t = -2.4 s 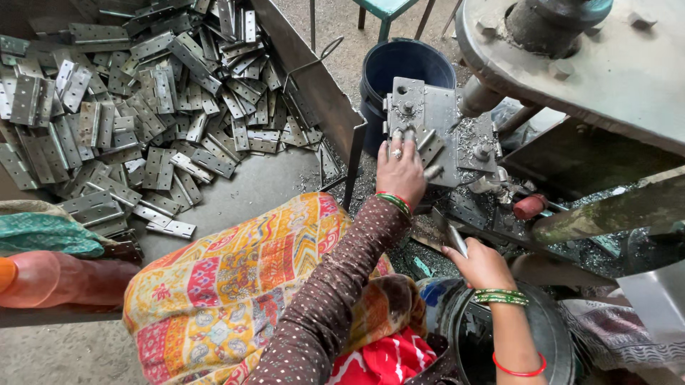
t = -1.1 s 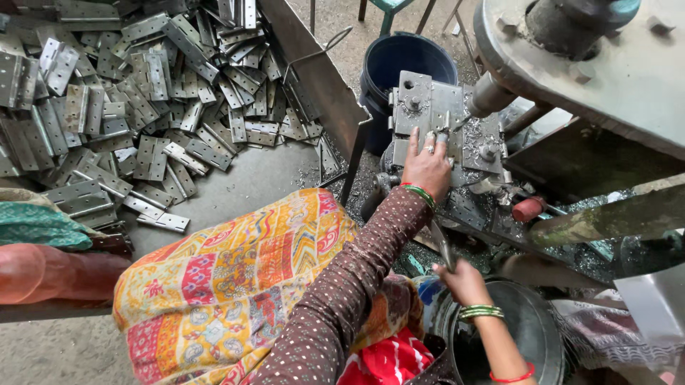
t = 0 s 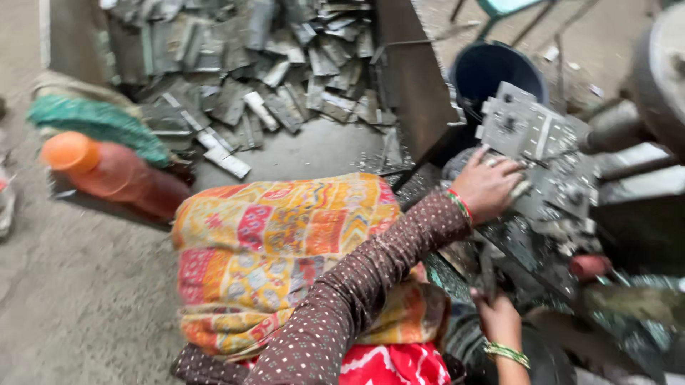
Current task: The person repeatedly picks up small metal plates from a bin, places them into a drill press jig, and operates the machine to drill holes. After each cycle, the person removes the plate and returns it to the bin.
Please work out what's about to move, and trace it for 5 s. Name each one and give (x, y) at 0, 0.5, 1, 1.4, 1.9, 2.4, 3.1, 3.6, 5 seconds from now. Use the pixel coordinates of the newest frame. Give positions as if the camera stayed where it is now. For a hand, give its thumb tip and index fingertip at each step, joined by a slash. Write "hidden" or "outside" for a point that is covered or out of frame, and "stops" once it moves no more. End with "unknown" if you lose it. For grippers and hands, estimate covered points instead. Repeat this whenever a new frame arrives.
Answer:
metal press lever handle: (487, 273) (530, 276) (528, 276) (517, 270) (498, 265) (498, 268) (500, 268) (483, 271) (484, 271)
steel hinge plate: (260, 110) (257, 103) (291, 138) (292, 144) (515, 153) (503, 181) (522, 174) (524, 169) (534, 154)
left hand: (519, 192)/(524, 178) (292, 103)/(285, 95) (293, 142)/(287, 127) (292, 146)/(285, 129) (473, 163)/(497, 145) (498, 209)/(487, 175) (519, 197)/(511, 175) (513, 191)/(510, 174) (521, 186)/(510, 174)
right hand: (475, 292)/(487, 303) (509, 287)/(520, 291) (514, 294)/(529, 309) (504, 284)/(521, 303) (484, 276)/(504, 291) (484, 276)/(504, 293) (489, 277)/(508, 294) (469, 287)/(485, 294) (473, 289)/(484, 306)

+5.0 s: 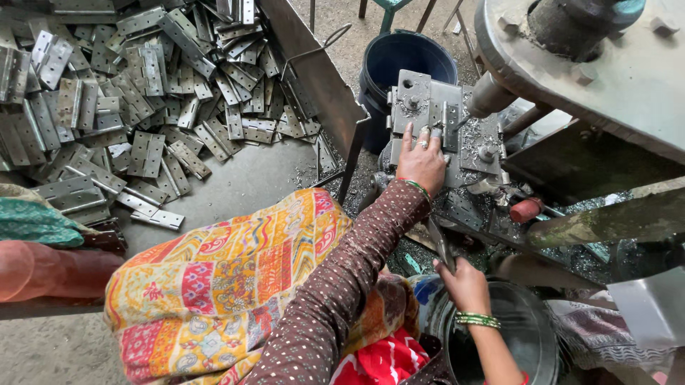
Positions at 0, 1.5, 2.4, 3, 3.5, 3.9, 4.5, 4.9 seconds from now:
steel hinge plate: (442, 126) (445, 106) (465, 169) (431, 156) (441, 146) (443, 132) (444, 119) (445, 108)
left hand: (445, 157)/(434, 149) (442, 147)/(436, 140) (462, 183)/(460, 177) (445, 186)/(428, 162) (450, 169)/(437, 149) (447, 160)/(438, 151) (445, 151)/(438, 145) (449, 150)/(443, 150)
right hand: (436, 263)/(451, 275) (433, 265)/(452, 278) (437, 249)/(457, 256) (439, 252)/(457, 264) (430, 265)/(444, 274) (439, 259)/(456, 265) (433, 265)/(451, 278) (445, 259)/(462, 269)

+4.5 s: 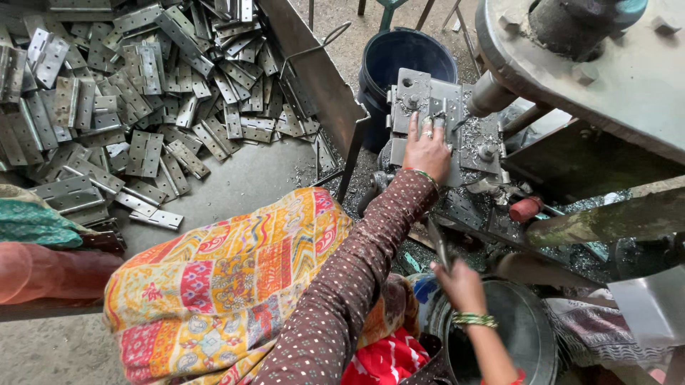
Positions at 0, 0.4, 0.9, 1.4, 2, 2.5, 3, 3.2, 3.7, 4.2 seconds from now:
metal press lever handle: (439, 244) (450, 237) (464, 225) (476, 225) (491, 226) (452, 232) (449, 238) (448, 234) (439, 240) (436, 248)
steel hinge plate: (188, 158) (188, 158) (188, 158) (179, 140) (190, 154) (345, 147) (442, 165) (440, 148) (440, 143) (438, 142)
left hand: (445, 150)/(438, 143) (449, 149)/(443, 149) (358, 159)/(355, 140) (202, 148)/(193, 144) (198, 161)/(182, 150) (336, 156)/(337, 131) (443, 193)/(434, 176) (444, 170)/(433, 156) (444, 170)/(432, 154) (438, 171)/(433, 162)
right hand: (432, 263)/(451, 276) (445, 257)/(461, 267) (449, 247)/(471, 262) unknown

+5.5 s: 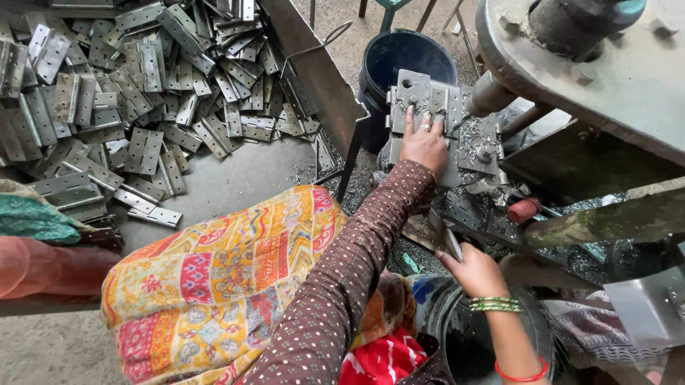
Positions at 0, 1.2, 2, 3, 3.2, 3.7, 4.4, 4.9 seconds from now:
metal press lever handle: (448, 240) (445, 236) (444, 240) (451, 237) (439, 243) (435, 247) (436, 250) (467, 229)
steel hinge plate: (444, 109) (417, 145) (439, 148) (441, 125) (442, 121) (444, 116) (446, 108) (443, 107)
left hand: (440, 145)/(436, 147) (451, 164)/(448, 155) (445, 171)/(433, 153) (441, 150)/(434, 151) (441, 157)/(432, 157) (440, 160)/(434, 156) (444, 155)/(436, 157) (206, 148)/(187, 128)
right hand: (440, 259)/(459, 268) (437, 249)/(455, 261) (434, 256)/(452, 262) (443, 252)/(461, 263) (431, 262)/(449, 269) (429, 263)/(444, 271) (428, 268)/(441, 272) (450, 235)/(465, 247)

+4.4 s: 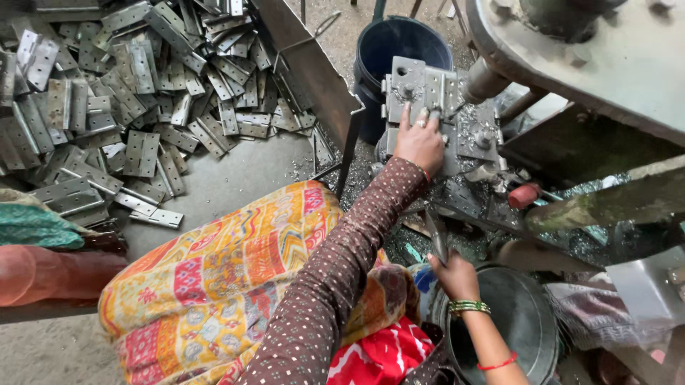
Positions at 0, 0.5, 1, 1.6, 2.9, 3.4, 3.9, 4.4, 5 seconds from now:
metal press lever handle: (438, 237) (468, 215) (480, 220) (450, 225) (452, 224) (453, 226) (449, 230) stops
steel hinge plate: (140, 153) (140, 153) (157, 171) (361, 108) (439, 132) (439, 120) (441, 105) (440, 96) (457, 147)
left hand: (441, 142)/(434, 144) (202, 147)/(183, 128) (172, 172)/(163, 164) (355, 140)/(354, 123) (443, 152)/(436, 149) (439, 146)/(436, 148) (440, 142)/(436, 145) (442, 136)/(434, 140) (460, 166)/(459, 160)
right hand: (430, 255)/(444, 259) (451, 222)/(466, 233) (464, 227)/(480, 239) (442, 242)/(461, 252) (444, 242)/(463, 252) (445, 243)/(463, 251) (442, 246)/(461, 253) (440, 244)/(457, 254) (438, 236)/(459, 244)

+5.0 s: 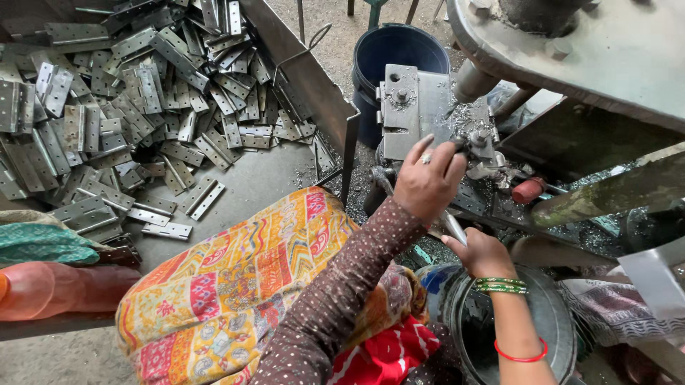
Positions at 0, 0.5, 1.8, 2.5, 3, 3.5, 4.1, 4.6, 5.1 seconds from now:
metal press lever handle: (453, 227) (454, 228) (457, 229) (447, 231) (470, 218) (482, 219) (466, 221) (454, 226) (450, 229)
steel hinge plate: (455, 148) (422, 142) (435, 120) (438, 97) stops
steel hinge plate: (201, 199) (201, 199) (201, 199) (201, 199) (201, 199) (236, 199) (231, 190) (249, 192) (414, 144)
left hand: (459, 165)/(458, 160) (437, 168)/(416, 142) (439, 145)/(434, 144) (444, 137)/(437, 139) (264, 159)/(256, 151) (238, 195)/(233, 187) (240, 188)/(238, 176) (251, 191)/(255, 182) (414, 155)/(401, 124)
right hand: (444, 237)/(466, 244) (443, 237)/(465, 250) (449, 245)/(469, 253) (442, 250)/(461, 258) (464, 239)/(485, 250) (474, 238)/(496, 249) (460, 238)/(479, 250) (447, 242)/(467, 255) (442, 241)/(463, 247)

